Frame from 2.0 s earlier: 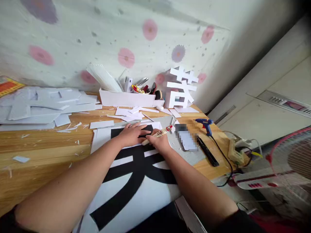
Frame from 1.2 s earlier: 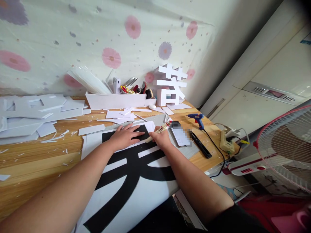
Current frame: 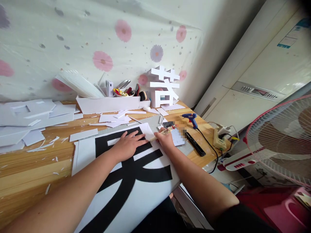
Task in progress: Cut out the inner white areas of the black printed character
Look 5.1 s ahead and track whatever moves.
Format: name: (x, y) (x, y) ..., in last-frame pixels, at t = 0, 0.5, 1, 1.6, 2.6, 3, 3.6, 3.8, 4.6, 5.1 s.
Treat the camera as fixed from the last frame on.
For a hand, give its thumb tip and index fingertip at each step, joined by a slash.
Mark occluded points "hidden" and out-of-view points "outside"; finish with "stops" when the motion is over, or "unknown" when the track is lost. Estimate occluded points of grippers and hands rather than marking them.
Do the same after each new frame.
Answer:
cream multicolor pen with red topper: (163, 132) (164, 133) (165, 133) hidden (150, 143) (149, 145) (157, 140) (160, 140) (169, 136) (150, 147)
left hand: (132, 145)/(148, 142) (131, 146)/(149, 142) (131, 146)/(150, 142) (132, 145)/(146, 142) (137, 146)/(146, 146) stops

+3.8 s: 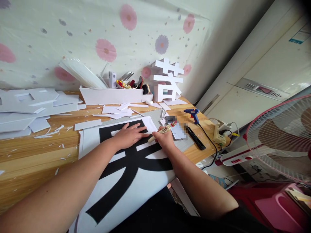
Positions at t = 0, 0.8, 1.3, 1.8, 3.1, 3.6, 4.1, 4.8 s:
cream multicolor pen with red topper: (162, 132) (171, 129) (153, 138) (153, 140) (155, 140) (154, 141) (161, 138) (169, 134)
left hand: (138, 137)/(149, 135) (139, 136)/(148, 136) (140, 137)/(149, 138) (140, 138)/(149, 138) (144, 141)/(149, 136) (144, 141)/(149, 137) unknown
right hand: (153, 133)/(158, 135) (160, 130)/(166, 132) (142, 138)/(149, 141) (142, 141)/(148, 144) (144, 140)/(150, 142) (142, 142)/(149, 143) (149, 138)/(155, 141) (159, 134)/(165, 137)

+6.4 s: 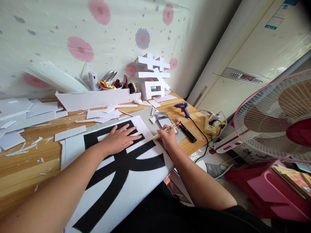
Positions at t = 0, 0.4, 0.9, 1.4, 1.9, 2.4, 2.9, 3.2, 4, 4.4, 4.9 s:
cream multicolor pen with red topper: (166, 131) (166, 131) (167, 132) (168, 133) (169, 133) (170, 133) (170, 134) (173, 133) (153, 147) (156, 144) (161, 141)
left hand: (131, 141)/(140, 137) (130, 144)/(147, 139) (131, 144)/(152, 139) (130, 145)/(152, 140) (131, 146)/(152, 140) (131, 146)/(152, 141) (129, 147)/(152, 141) (130, 146)/(152, 141) (137, 146)/(149, 144) (134, 146)/(150, 143) (132, 145)/(152, 142)
right hand: (158, 131)/(162, 133) (158, 131)/(163, 133) (159, 132)/(164, 134) (160, 133)/(165, 135) (161, 135)/(165, 137) (162, 134)/(166, 137) (161, 135)/(166, 137) (163, 132)/(168, 136) (140, 149)/(148, 151) (145, 145)/(151, 148) (150, 141)/(157, 145)

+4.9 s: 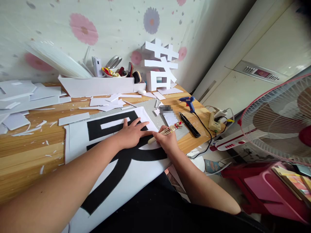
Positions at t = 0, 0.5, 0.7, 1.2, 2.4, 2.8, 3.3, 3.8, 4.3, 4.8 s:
cream multicolor pen with red topper: (165, 133) (170, 130) (172, 129) (175, 128) (157, 138) (157, 138) (161, 138) (168, 137) (176, 136) (183, 135)
left hand: (134, 135)/(154, 133) (133, 135)/(154, 133) (133, 135)/(154, 133) (133, 135)/(153, 133) (138, 137)/(152, 136) (137, 137)/(152, 136) (147, 139)/(153, 133) (148, 144)/(153, 133) (148, 148)/(152, 132) (147, 147)/(153, 132)
right hand: (153, 132)/(160, 136) (160, 130)/(165, 133) (162, 129)/(167, 132) (165, 128)/(170, 131) (144, 138)/(151, 141) (146, 139)/(153, 142) (149, 139)/(156, 142) (156, 139)/(162, 142) (165, 138)/(170, 140) (172, 135)/(177, 138)

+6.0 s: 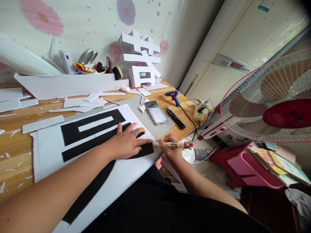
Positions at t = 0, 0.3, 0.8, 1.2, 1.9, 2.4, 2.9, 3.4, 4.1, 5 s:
cream multicolor pen with red topper: (173, 144) (174, 147) (174, 145) (173, 147) (175, 149) (176, 147) (143, 150) (139, 152) (145, 151) (157, 148)
right hand: (159, 141)/(165, 147) (160, 144)/(167, 150) (161, 140)/(166, 146) (160, 141)/(166, 148) (161, 145)/(168, 152) (163, 143)/(169, 149) (124, 153)/(135, 154) (120, 156)/(131, 156) (128, 154)/(139, 156) (141, 150)/(151, 153)

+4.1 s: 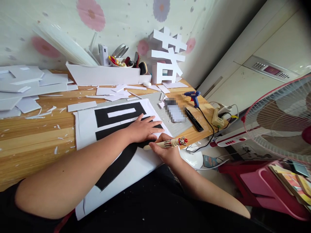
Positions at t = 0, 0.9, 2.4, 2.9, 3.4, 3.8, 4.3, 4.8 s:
cream multicolor pen with red topper: (165, 144) (176, 143) (190, 138) (189, 138) (168, 137) (163, 140) (161, 146) (158, 163)
left hand: (157, 136)/(164, 132) (157, 143)/(163, 131) unknown
right hand: (150, 143)/(159, 147) (161, 142)/(169, 146) (177, 138)/(183, 141) (177, 137)/(183, 140) (155, 135)/(161, 138) (148, 140)/(154, 143) (144, 145)/(151, 148) (141, 156)/(148, 159)

